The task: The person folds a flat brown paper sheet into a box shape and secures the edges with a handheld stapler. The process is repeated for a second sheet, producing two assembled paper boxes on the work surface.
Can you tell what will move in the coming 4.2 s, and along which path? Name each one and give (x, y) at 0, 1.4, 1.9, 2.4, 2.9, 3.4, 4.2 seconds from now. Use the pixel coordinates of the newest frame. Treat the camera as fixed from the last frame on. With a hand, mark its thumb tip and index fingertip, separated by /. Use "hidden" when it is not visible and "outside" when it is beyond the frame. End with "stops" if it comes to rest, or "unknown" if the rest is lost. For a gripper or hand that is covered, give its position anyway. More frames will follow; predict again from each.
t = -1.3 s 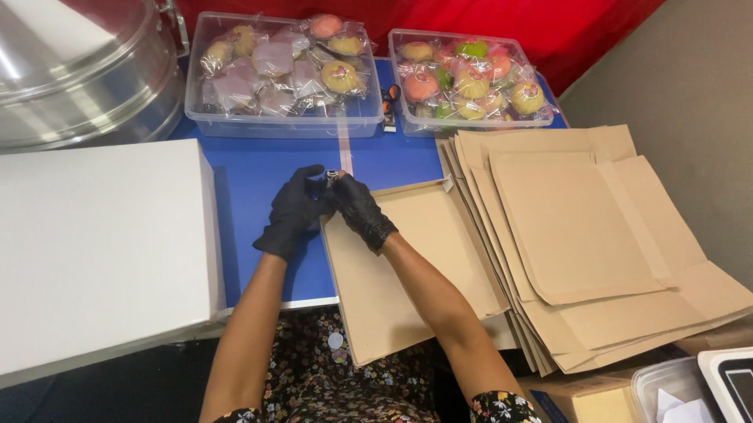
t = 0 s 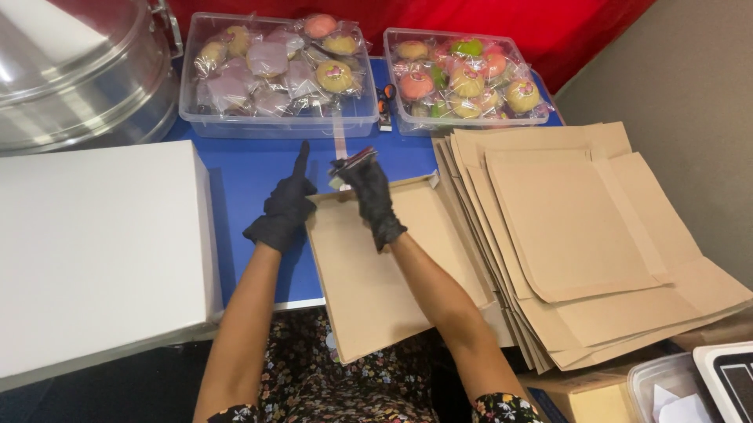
brown paper tray box: (394, 268) (348, 280) (347, 277) (350, 280) (351, 279) (346, 281) (341, 277)
small red metal stapler: (353, 165) (412, 161) (400, 192) (401, 188) (410, 196) (400, 179) (408, 164)
left hand: (312, 208)/(306, 144) (397, 181)/(391, 172) (383, 183)/(389, 162) (388, 181)/(386, 164) (381, 183)/(379, 172) (382, 189)/(380, 178) (387, 187)/(381, 176)
right hand: (341, 164)/(342, 162) (398, 161)/(388, 159) (387, 209)/(384, 194) (390, 195)/(390, 183) (415, 209)/(407, 200) (388, 188)/(390, 175) (399, 170)/(400, 149)

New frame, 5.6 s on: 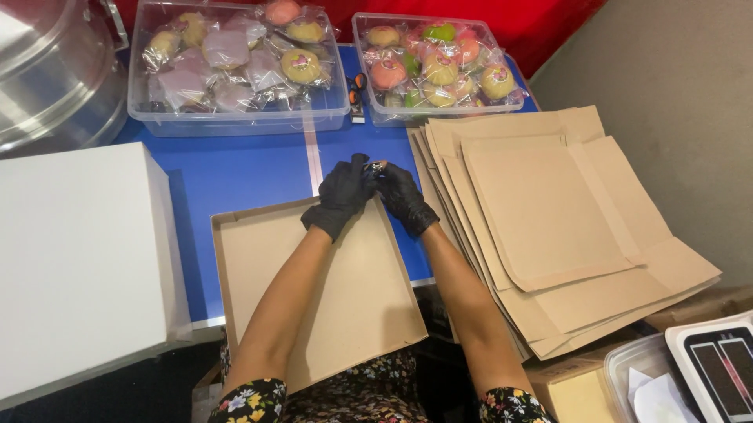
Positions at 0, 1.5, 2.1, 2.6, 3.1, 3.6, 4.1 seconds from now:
brown paper tray box: (315, 291) (356, 271) (367, 263) (367, 265) (366, 261) (350, 251) (347, 243)
small red metal stapler: (376, 169) (339, 195) (318, 206) (354, 204) (417, 163) (389, 178) (357, 179)
left hand: (377, 190)/(368, 163) (290, 171)/(293, 174) (301, 200)/(285, 186) (333, 195)/(326, 194) (294, 197)/(285, 169) (271, 164)/(258, 152) (322, 206)/(317, 184)
right hand: (364, 181)/(364, 168) (334, 204)/(338, 194) (317, 225)/(325, 211) (350, 216)/(360, 199) (418, 159)/(405, 172) (378, 180)/(380, 177) (359, 189)/(357, 174)

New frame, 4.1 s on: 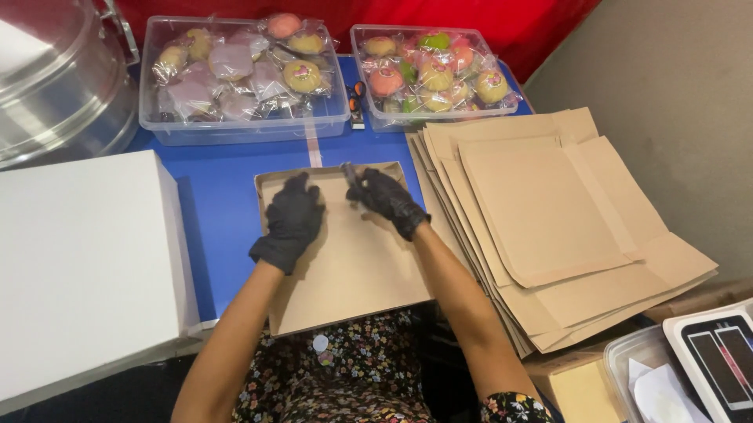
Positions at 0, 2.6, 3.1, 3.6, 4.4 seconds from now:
brown paper tray box: (346, 247) (56, 313) stops
brown paper sheet with folding edges: (547, 209) (555, 212) (470, 218) (371, 272) (356, 287)
small red metal stapler: (353, 182) (400, 166) stops
right hand: (355, 193)/(354, 178) (478, 182)/(480, 180) (384, 193)/(393, 186) (341, 204)/(337, 192) (345, 204)/(344, 197)

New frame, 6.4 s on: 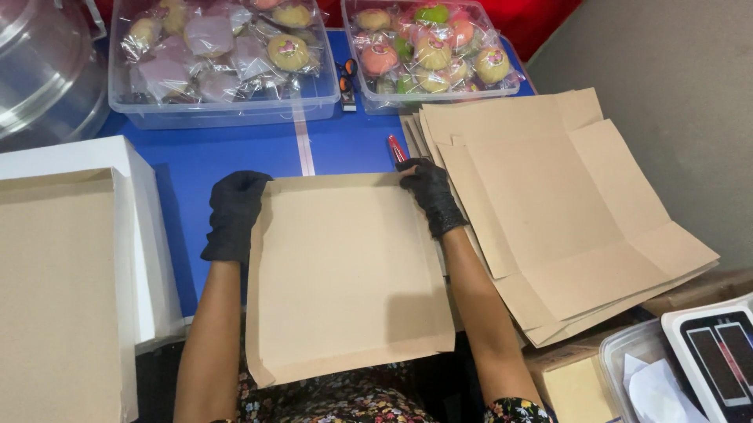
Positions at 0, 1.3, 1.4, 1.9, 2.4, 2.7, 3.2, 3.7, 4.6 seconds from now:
brown paper sheet with folding edges: (348, 276) (349, 279) (349, 280) (348, 279) (345, 278) (338, 275) (342, 278) (336, 275) (332, 290)
left hand: (264, 176)/(263, 171) (257, 183)/(255, 177) (257, 182)/(255, 177) (257, 183)/(255, 177) (257, 184)/(251, 179) (255, 168)/(251, 166) (333, 173)/(337, 151) (376, 178)/(381, 156) (384, 188)/(388, 164)
right hand: (398, 182)/(397, 170) (403, 192)/(401, 176) (400, 174)/(401, 168) (403, 179)/(404, 175) (405, 172)/(400, 169) (422, 179)/(410, 167) (405, 188)/(403, 175) (393, 168)/(396, 167) (388, 190)/(386, 181)

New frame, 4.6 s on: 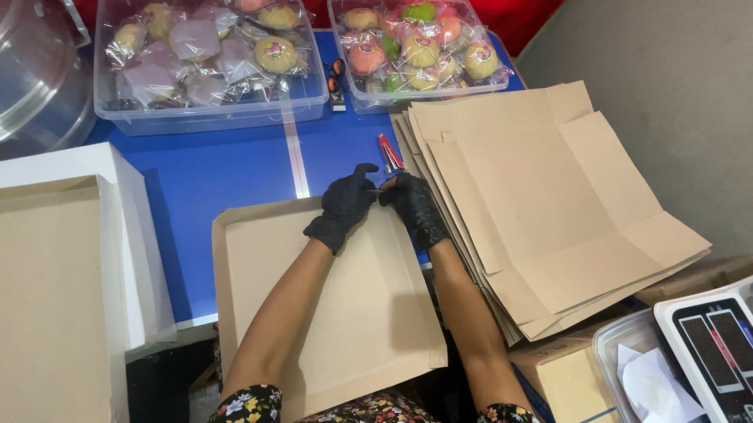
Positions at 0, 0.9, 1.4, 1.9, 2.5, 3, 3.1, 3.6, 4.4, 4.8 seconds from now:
left hand: (374, 194)/(376, 169) (363, 194)/(369, 158) (373, 194)/(372, 154) (371, 194)/(375, 162) (362, 198)/(366, 158) (367, 199)/(373, 168) (368, 200)/(374, 171) (366, 199)/(371, 176) (364, 194)/(362, 182) (364, 195)/(360, 184)
right hand: (377, 196)/(375, 187) (372, 194)/(366, 187) (372, 195)/(369, 182) (381, 197)/(377, 195) (374, 187)/(374, 185) (381, 191)/(384, 182) (374, 199)/(371, 189) (373, 196)/(369, 178) (372, 182)/(378, 170) (378, 169)/(397, 157)

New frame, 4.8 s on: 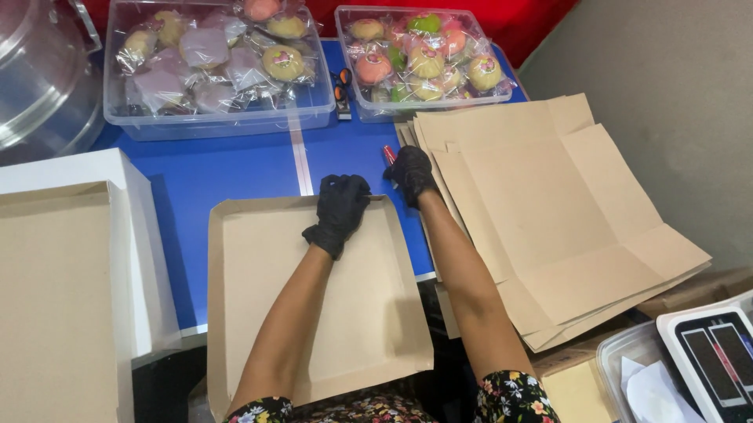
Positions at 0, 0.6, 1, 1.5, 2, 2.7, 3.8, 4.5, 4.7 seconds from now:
small red metal stapler: (392, 161) (399, 185) (385, 189) (384, 186) (380, 182) (380, 184) (382, 193) stops
left hand: (368, 199)/(364, 188) (372, 200)/(365, 188) (373, 200)/(364, 188) (372, 197)/(364, 188) (378, 207)/(371, 163) (370, 205)/(367, 173) stops
right hand: (381, 174)/(400, 163) (386, 191)/(388, 168) (377, 197)/(376, 177) (373, 195)/(373, 180) (372, 190)/(373, 174) (372, 195)/(375, 179) (368, 201)/(379, 184) (372, 201)/(379, 187) (375, 193)/(377, 181)

